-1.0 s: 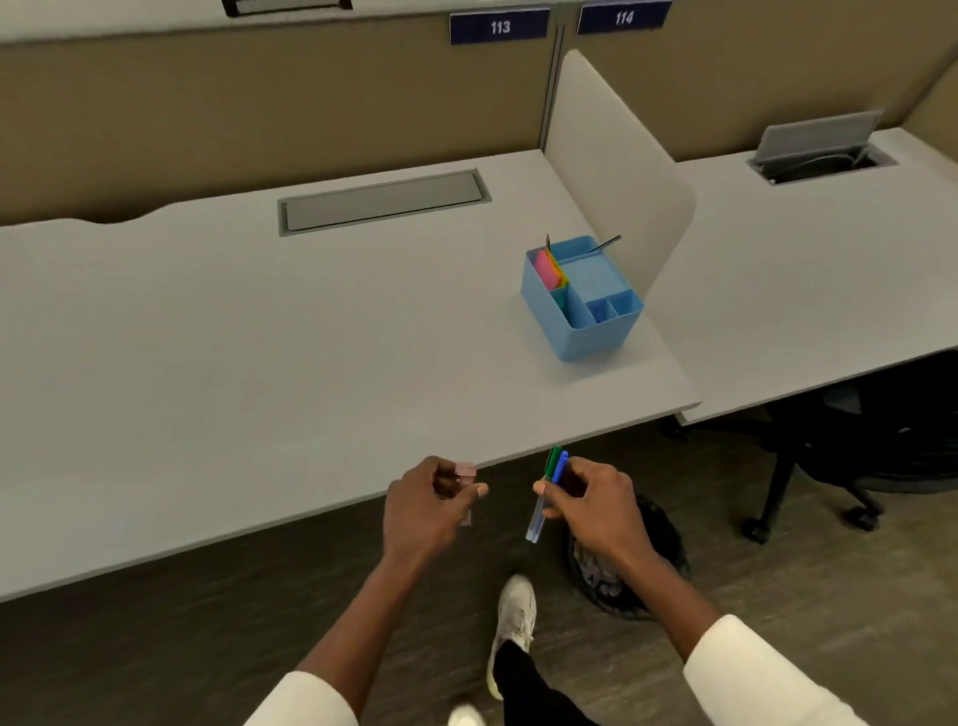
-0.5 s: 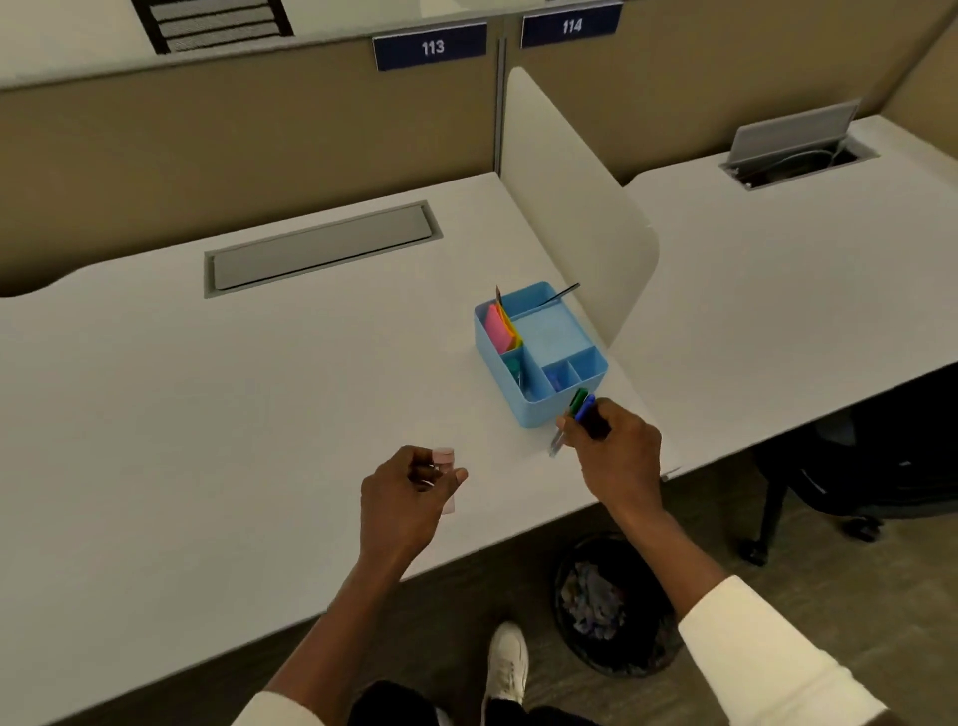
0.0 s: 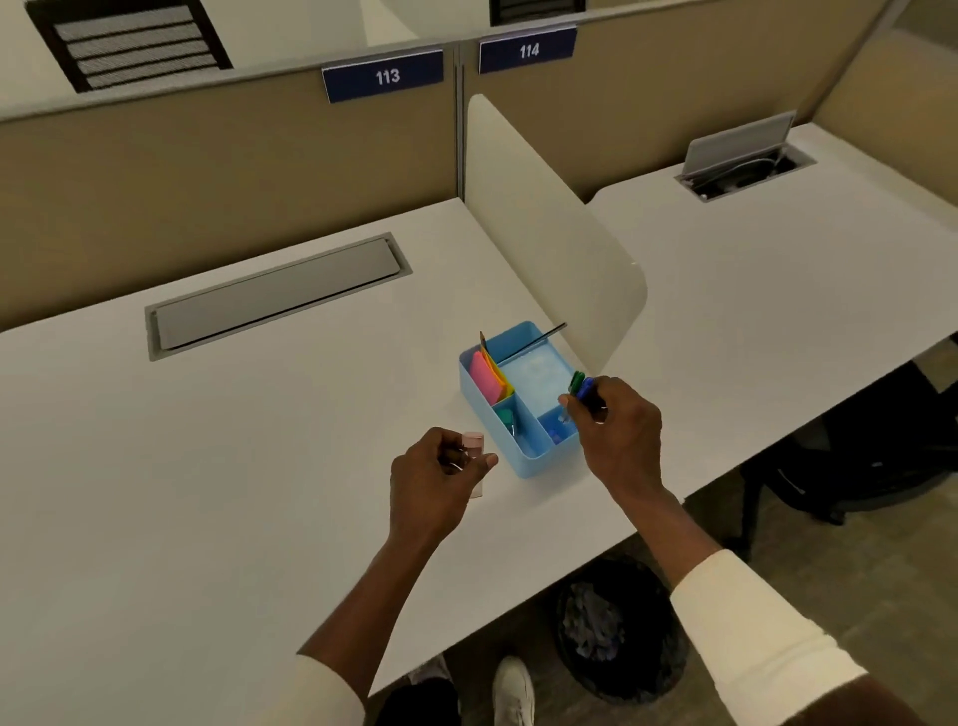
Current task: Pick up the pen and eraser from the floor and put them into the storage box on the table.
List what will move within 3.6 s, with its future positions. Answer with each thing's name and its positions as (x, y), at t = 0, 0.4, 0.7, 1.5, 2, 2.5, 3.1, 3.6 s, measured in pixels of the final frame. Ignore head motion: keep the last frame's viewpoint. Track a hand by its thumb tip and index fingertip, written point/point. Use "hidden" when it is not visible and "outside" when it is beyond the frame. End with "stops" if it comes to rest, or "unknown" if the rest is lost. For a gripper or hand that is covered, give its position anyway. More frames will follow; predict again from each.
green and blue capped pens: (579, 395) (569, 420) (572, 429) (550, 422) stops
small pink-capped eraser: (473, 461) (454, 446) (471, 448) (542, 455) (574, 449) (605, 379) (586, 409) hidden
left hand: (493, 448)/(464, 438) (472, 437)/(449, 427) (489, 438)/(466, 427) (560, 443)/(543, 435) (579, 452)/(558, 447) (521, 442)/(513, 464) (524, 440)/(506, 472) (526, 437)/(502, 472)
right hand: (566, 400)/(583, 400) (564, 421)/(582, 418) (569, 432)/(579, 421) (552, 473)/(565, 442) (560, 471)/(583, 425) (598, 386)/(614, 369) (578, 408)/(595, 398) (576, 415)/(589, 405)

